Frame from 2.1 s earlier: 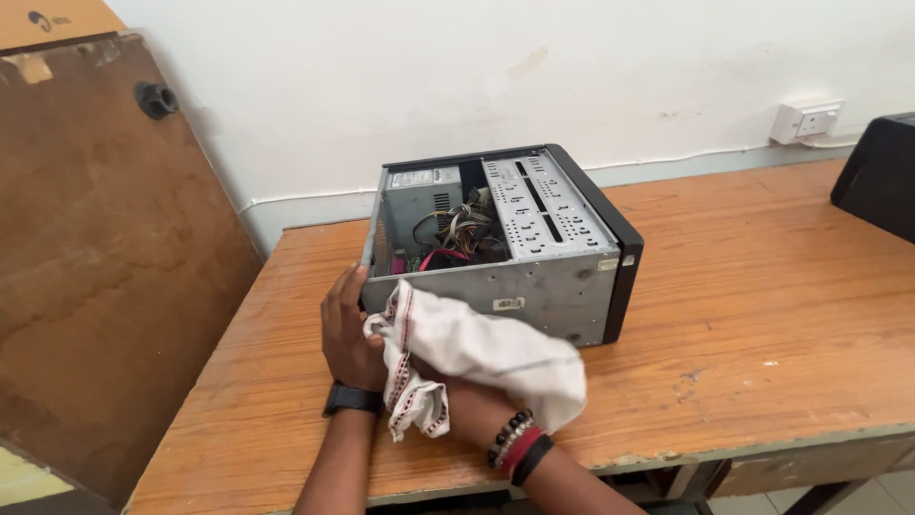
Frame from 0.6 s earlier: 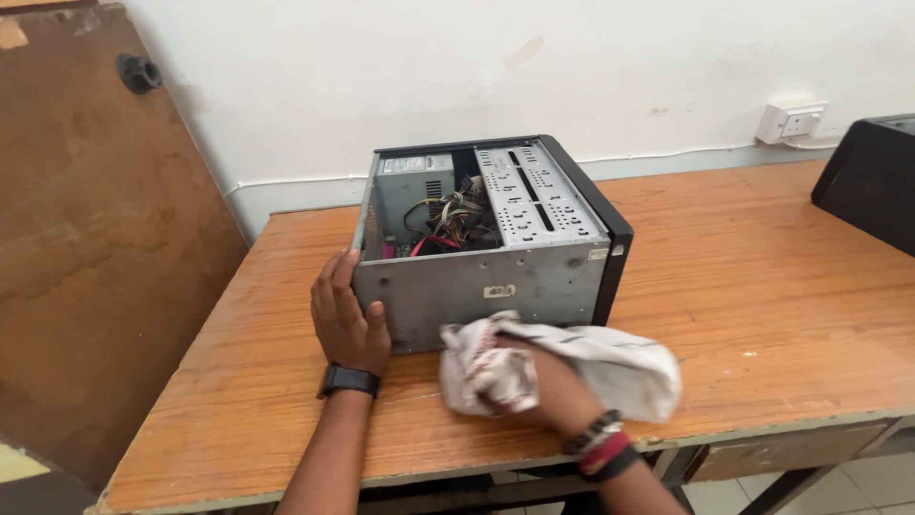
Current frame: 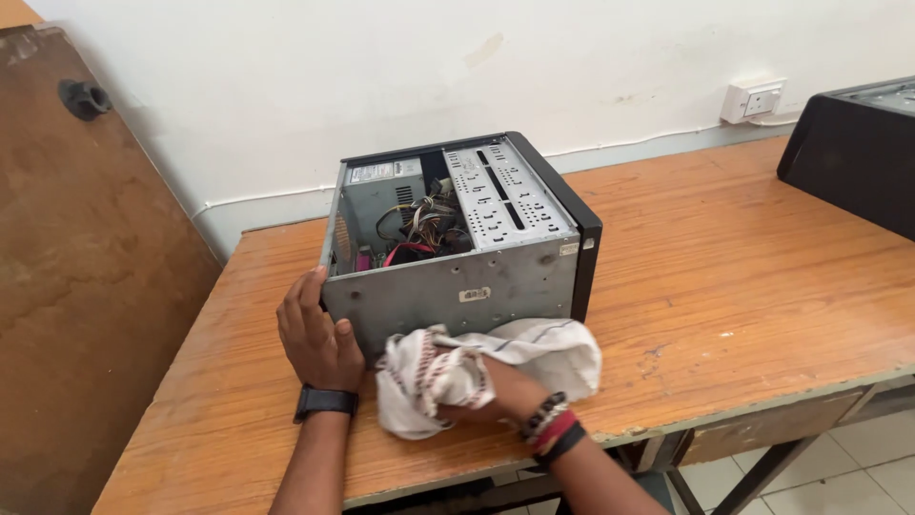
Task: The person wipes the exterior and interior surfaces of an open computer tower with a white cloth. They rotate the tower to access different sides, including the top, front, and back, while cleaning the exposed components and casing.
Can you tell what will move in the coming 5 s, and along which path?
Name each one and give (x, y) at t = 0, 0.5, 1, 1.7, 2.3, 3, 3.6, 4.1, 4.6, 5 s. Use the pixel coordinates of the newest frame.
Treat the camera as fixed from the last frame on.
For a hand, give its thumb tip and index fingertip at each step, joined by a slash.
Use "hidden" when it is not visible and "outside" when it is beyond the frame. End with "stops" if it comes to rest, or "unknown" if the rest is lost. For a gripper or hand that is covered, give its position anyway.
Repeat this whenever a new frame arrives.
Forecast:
white cloth with red stitched border: (479, 372) (633, 343) (544, 361) (568, 210) (520, 159) (574, 217) (517, 364) (471, 355) (409, 344) (342, 331)
right hand: (437, 407)/(425, 375) (581, 374)/(574, 341) (493, 375)/(487, 347) (544, 207)/(551, 200) (508, 186)/(529, 170) (553, 241)/(571, 211) (484, 414)/(467, 353) unknown

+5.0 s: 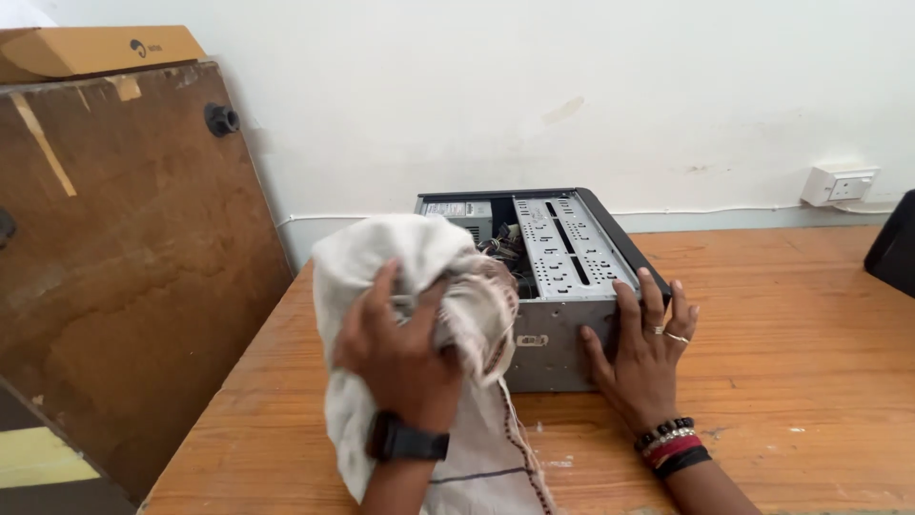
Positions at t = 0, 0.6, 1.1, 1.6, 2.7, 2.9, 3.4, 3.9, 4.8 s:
white cloth with red stitched border: (417, 343) (451, 374) (472, 439) (463, 479) (428, 300) (430, 314) (492, 287) (587, 254) (557, 219)
left hand: (446, 323)/(430, 288) (481, 393)/(462, 377) (466, 416)/(419, 322) outside/(495, 505) (439, 321)/(411, 263) (494, 340)/(466, 281) (552, 285)/(544, 244) (619, 286)/(612, 231) (597, 236)/(583, 203)
right hand: (581, 328)/(618, 280) (587, 334)/(622, 284) (587, 336)/(620, 287) (588, 339)/(621, 289) (592, 338)/(624, 288) (596, 336)/(626, 288) (601, 342)/(629, 287) (600, 350)/(654, 292) (594, 345)/(631, 292)

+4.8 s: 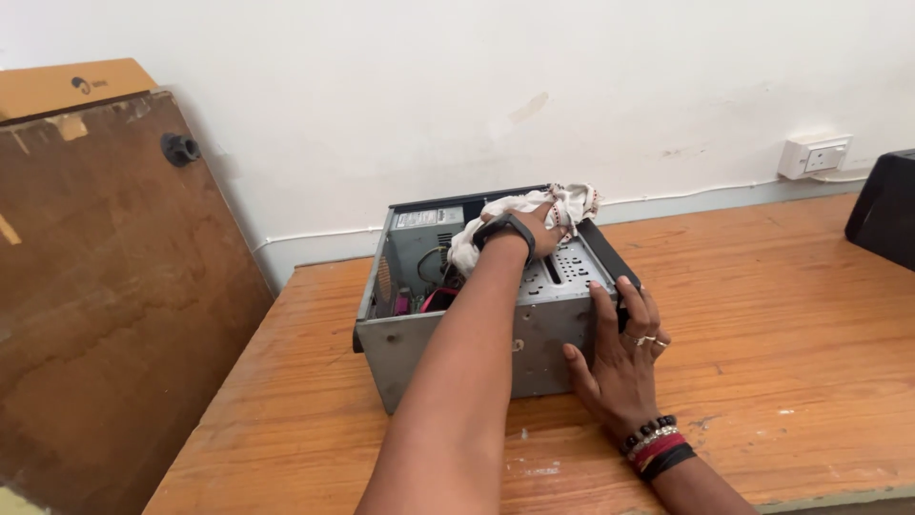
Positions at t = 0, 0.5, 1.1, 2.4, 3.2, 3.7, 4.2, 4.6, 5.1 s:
white cloth with red stitched border: (526, 217) (538, 234) (550, 259) (510, 218) (529, 219) (519, 216) (532, 219) (561, 261) (558, 276)
left hand: (567, 230)/(551, 198) (562, 259)/(550, 222) (576, 293)/(560, 258) (564, 224)/(541, 194) (550, 234)/(547, 204) (563, 228)/(546, 193) (555, 239)/(552, 199) (570, 296)/(574, 253) (549, 322)/(570, 282)
right hand: (566, 344)/(598, 287) (569, 342)/(599, 287) (571, 341)/(605, 288) (563, 342)/(595, 285) (568, 341)/(599, 286) (567, 341)/(600, 287) (574, 339)/(605, 286) (578, 344)/(610, 291) (576, 350)/(622, 295)

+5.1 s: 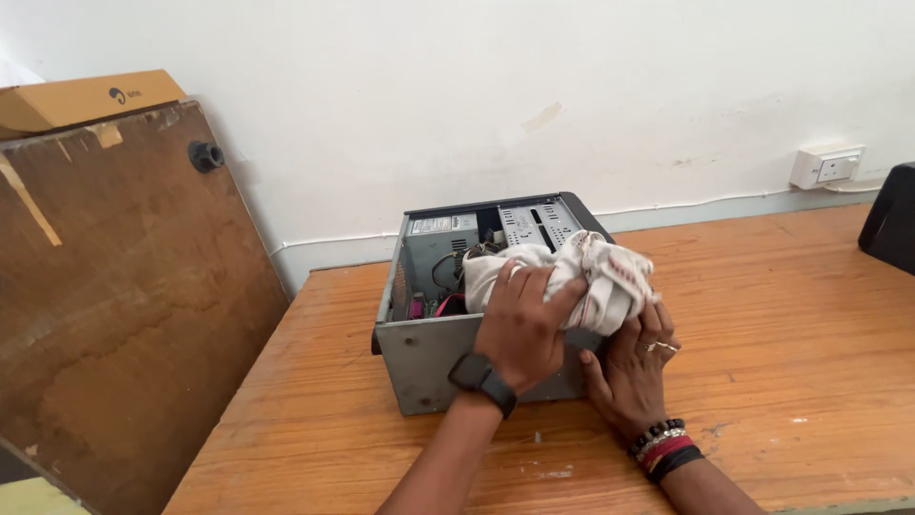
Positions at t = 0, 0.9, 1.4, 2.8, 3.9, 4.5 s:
white cloth with red stitched border: (565, 279) (444, 366) (479, 408) (563, 333) (562, 273) (549, 283)
left hand: (555, 323)/(576, 284) (471, 428)/(478, 368) (507, 447)/(505, 399) (430, 278)/(388, 276) (435, 294)/(394, 299) (432, 291)/(392, 298)
right hand: (582, 351)/(627, 298) (589, 348)/(628, 294) (591, 351)/(629, 294) (594, 348)/(632, 296) (525, 268)/(535, 236) (528, 278)/(525, 250)

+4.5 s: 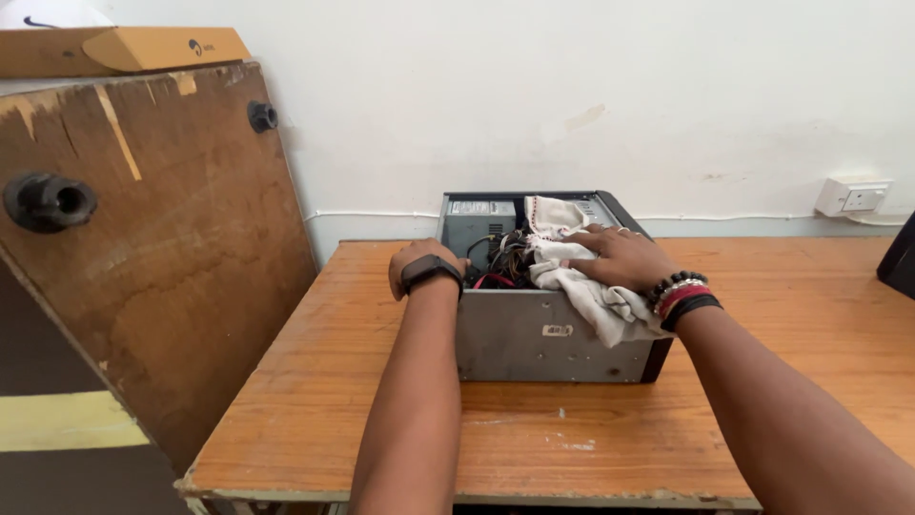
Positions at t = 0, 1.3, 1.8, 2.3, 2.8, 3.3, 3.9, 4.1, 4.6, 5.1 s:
left hand: (470, 264)/(428, 267) (444, 268)/(429, 265) stops
right hand: (568, 263)/(565, 237) (552, 253)/(564, 228) (557, 255)/(575, 230) (558, 250)/(578, 231) (562, 255)/(575, 228) (566, 243)/(589, 227) (563, 244)/(582, 233) (572, 238)/(599, 242) (558, 248)/(569, 235) (565, 241)/(591, 234)

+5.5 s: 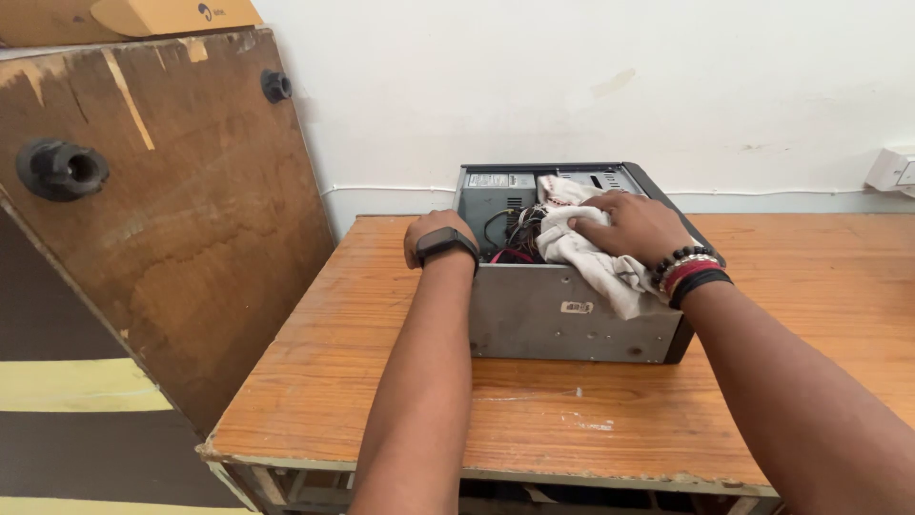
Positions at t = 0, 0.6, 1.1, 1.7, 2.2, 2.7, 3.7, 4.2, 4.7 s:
white cloth with red stitched border: (589, 245) (596, 241) (611, 240) (600, 246) (611, 243) (620, 247) (611, 250) (605, 251) (618, 248)
right hand: (570, 224)/(588, 210) (578, 221)/(606, 211) (592, 217)/(621, 214) (597, 228)/(602, 214) (601, 225)/(607, 210) (599, 220)/(618, 222) (586, 221)/(615, 220) (577, 227)/(597, 220) (603, 210)/(635, 222)

